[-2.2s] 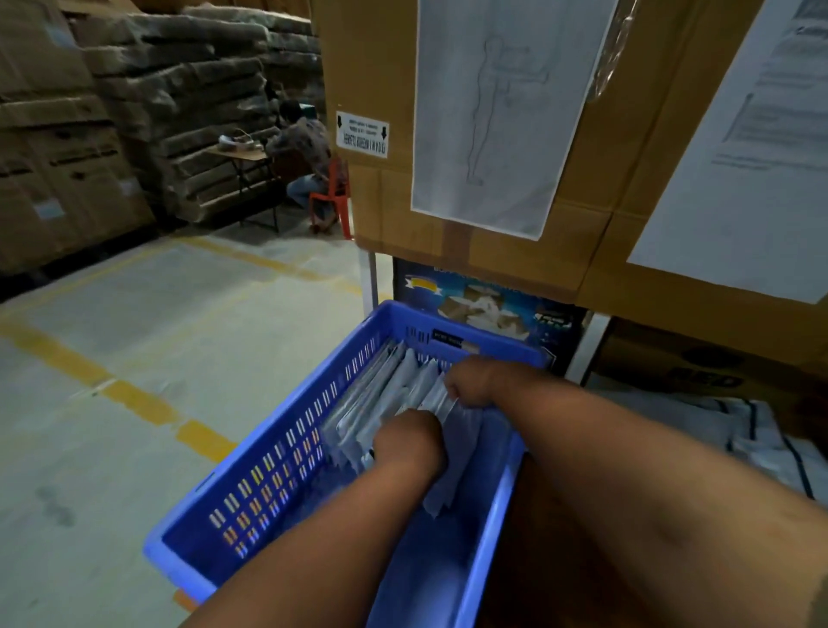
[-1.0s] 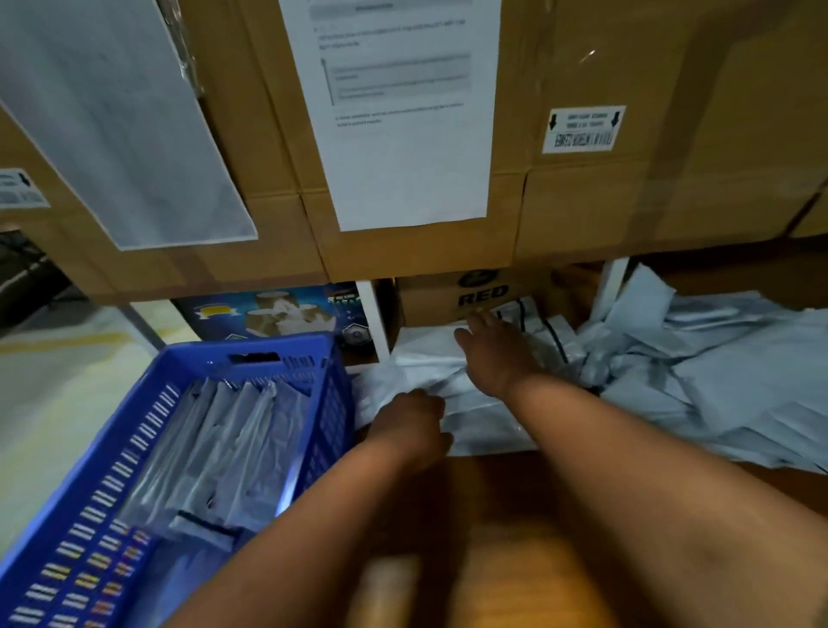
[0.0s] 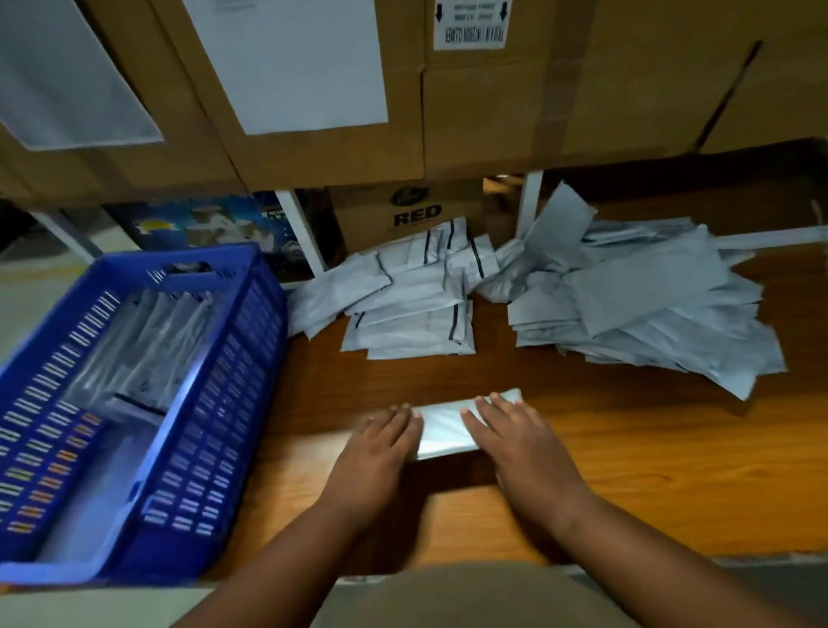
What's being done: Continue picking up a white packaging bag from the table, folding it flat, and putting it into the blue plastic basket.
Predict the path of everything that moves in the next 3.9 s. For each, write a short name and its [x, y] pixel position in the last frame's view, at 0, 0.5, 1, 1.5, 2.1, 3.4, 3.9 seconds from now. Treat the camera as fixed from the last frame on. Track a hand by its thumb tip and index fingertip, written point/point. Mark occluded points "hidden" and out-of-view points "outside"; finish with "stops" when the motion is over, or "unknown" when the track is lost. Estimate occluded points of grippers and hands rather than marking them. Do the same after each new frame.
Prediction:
white plastic packaging bag: [453, 426] [457, 470] [459, 474] [470, 472] [473, 468] [482, 456] [480, 467]
left hand: [402, 457]/[414, 421] [433, 501]/[428, 444] [449, 527]/[419, 447] [443, 510]/[424, 447] [445, 511]/[427, 449] [465, 498]/[453, 443] [499, 478]/[490, 429]
right hand: [509, 455]/[470, 414] [479, 505]/[472, 449] [468, 507]/[462, 438] [437, 492]/[436, 438] [438, 497]/[435, 441] [462, 483]/[464, 432] [499, 465]/[492, 417]

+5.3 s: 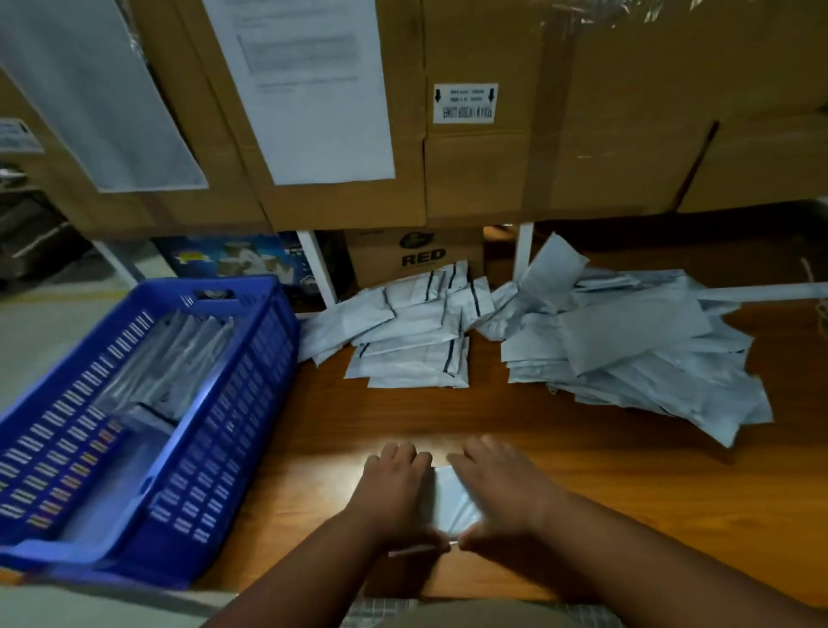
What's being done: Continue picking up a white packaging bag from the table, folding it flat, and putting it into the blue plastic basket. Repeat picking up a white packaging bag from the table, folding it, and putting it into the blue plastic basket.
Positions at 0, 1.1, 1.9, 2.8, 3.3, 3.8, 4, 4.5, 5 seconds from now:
white plastic packaging bag: [448, 499] [180, 354] [218, 362] [225, 363] [208, 359] stops
white plastic packaging bag: [348, 321] [348, 321] [348, 321] [348, 321] [348, 321] [348, 321] [348, 321] [364, 319] [379, 324]
left hand: [448, 543]/[425, 466] [163, 364]/[146, 372] [190, 387]/[192, 381] [197, 380]/[187, 381] [184, 376]/[176, 380] [187, 319]/[177, 323] [252, 318]/[250, 310] [346, 358]/[334, 332] [343, 353]/[333, 339]
right hand: [457, 541]/[451, 462] [207, 300]/[205, 305] [238, 325]/[230, 328] [236, 320]/[238, 322] [203, 319]/[213, 321] [196, 305]/[197, 299] [258, 308]/[264, 301] [386, 332]/[380, 314] [384, 330]/[370, 315]

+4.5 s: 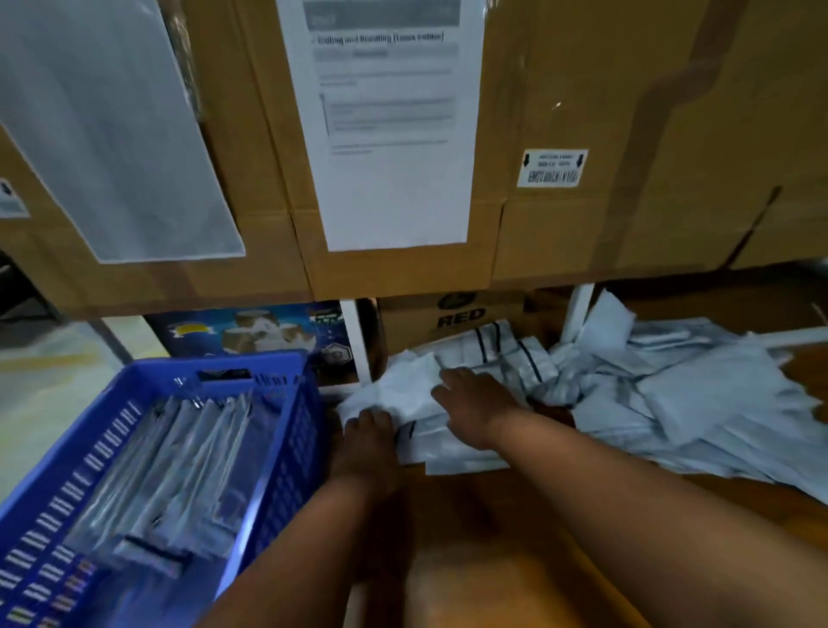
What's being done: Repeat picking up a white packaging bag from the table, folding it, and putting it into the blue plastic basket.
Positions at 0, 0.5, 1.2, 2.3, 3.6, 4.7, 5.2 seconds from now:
white plastic packaging bag: [399, 388] [399, 388] [589, 614] [631, 618] [612, 607] [622, 604] [633, 606]
left hand: [410, 447]/[387, 413] [394, 436]/[376, 419] outside [549, 600]/[517, 542] [545, 614]/[522, 547] [603, 616]/[578, 544] [603, 617]/[575, 552]
right hand: [452, 410]/[437, 388] [438, 405]/[417, 387] outside/[631, 626] [561, 587]/[545, 540] [545, 594]/[534, 538] [594, 599]/[582, 540] [602, 589]/[582, 535]

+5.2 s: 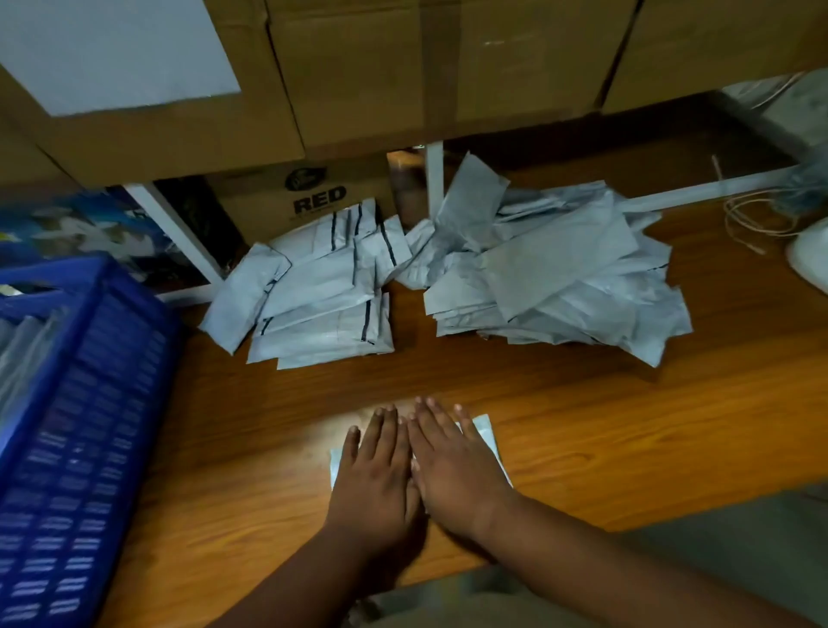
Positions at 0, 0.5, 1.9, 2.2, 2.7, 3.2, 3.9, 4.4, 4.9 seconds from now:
white plastic packaging bag: [419, 466] [415, 476] [416, 472] [415, 471] [416, 472] [417, 477] [248, 364] outside [17, 388]
left hand: [414, 474]/[405, 423] [446, 459]/[440, 409] [403, 474]/[388, 421] [404, 475]/[390, 420] [414, 482]/[396, 418] [411, 494]/[376, 447] [160, 370]/[147, 369] outside outside
right hand: [413, 453]/[410, 409] [446, 441]/[447, 397] [418, 461]/[418, 413] [413, 467]/[411, 414] [410, 469]/[408, 411] [419, 476]/[408, 413] [296, 314]/[296, 313] outside [19, 291]/[38, 292]

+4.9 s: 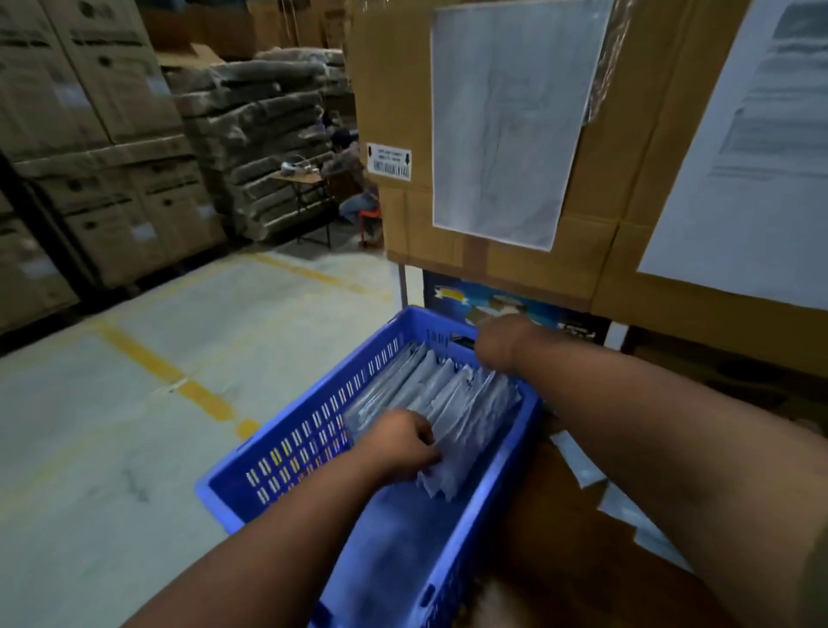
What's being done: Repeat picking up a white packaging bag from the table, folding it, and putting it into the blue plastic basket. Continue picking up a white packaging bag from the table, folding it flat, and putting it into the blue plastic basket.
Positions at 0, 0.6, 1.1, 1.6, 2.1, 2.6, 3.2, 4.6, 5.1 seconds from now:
white plastic packaging bag: [678, 522] [678, 522] [678, 522] [678, 522] [701, 536] outside outside outside outside
left hand: [430, 455]/[422, 459] [443, 460]/[428, 459] [522, 407]/[505, 413] [665, 536]/[666, 520] [640, 526]/[635, 511] outside outside outside outside
right hand: [494, 356]/[494, 359] [495, 377]/[490, 379] [534, 369]/[531, 362] [720, 545]/[722, 524] [790, 599]/[784, 553] outside outside outside outside

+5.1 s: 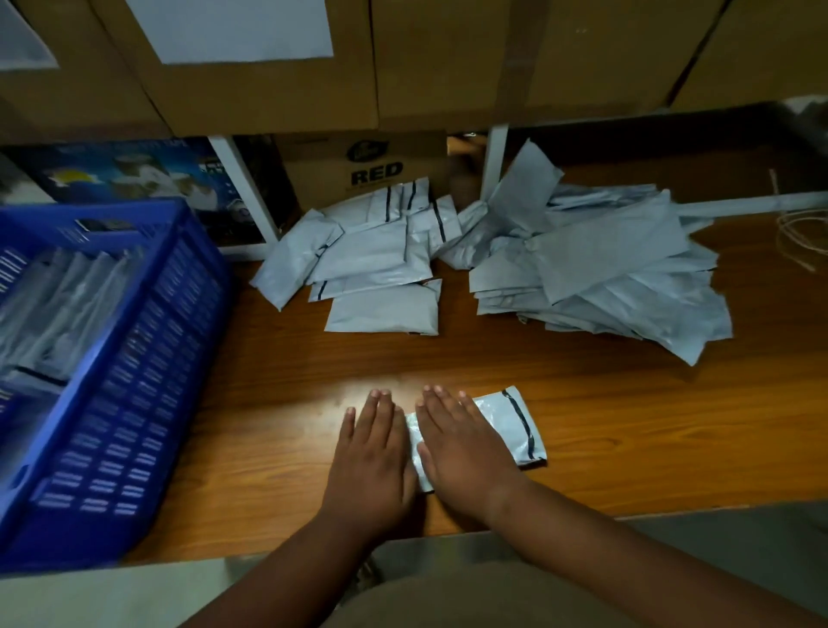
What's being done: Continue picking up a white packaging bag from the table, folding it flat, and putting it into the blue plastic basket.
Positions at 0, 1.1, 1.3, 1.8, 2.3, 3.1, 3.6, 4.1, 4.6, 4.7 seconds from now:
white plastic packaging bag: [455, 439] [464, 431] [464, 439] [457, 448] [452, 447] [438, 450] [249, 315] [31, 302] [138, 324] [146, 322]
left hand: [407, 462]/[396, 418] [430, 447]/[423, 397] [429, 443]/[422, 397] [466, 437]/[457, 393] [463, 435]/[453, 392] [385, 448]/[371, 435] [167, 335]/[163, 341] outside [86, 351]/[66, 360] [104, 354]/[84, 356]
right hand: [421, 448]/[424, 412] [435, 440]/[433, 396] [436, 435]/[438, 393] [470, 435]/[469, 393] [468, 435]/[465, 392] [462, 448]/[449, 408] [315, 255]/[310, 260] [58, 204]/[64, 212] [147, 245]/[153, 245] [160, 244]/[155, 248]

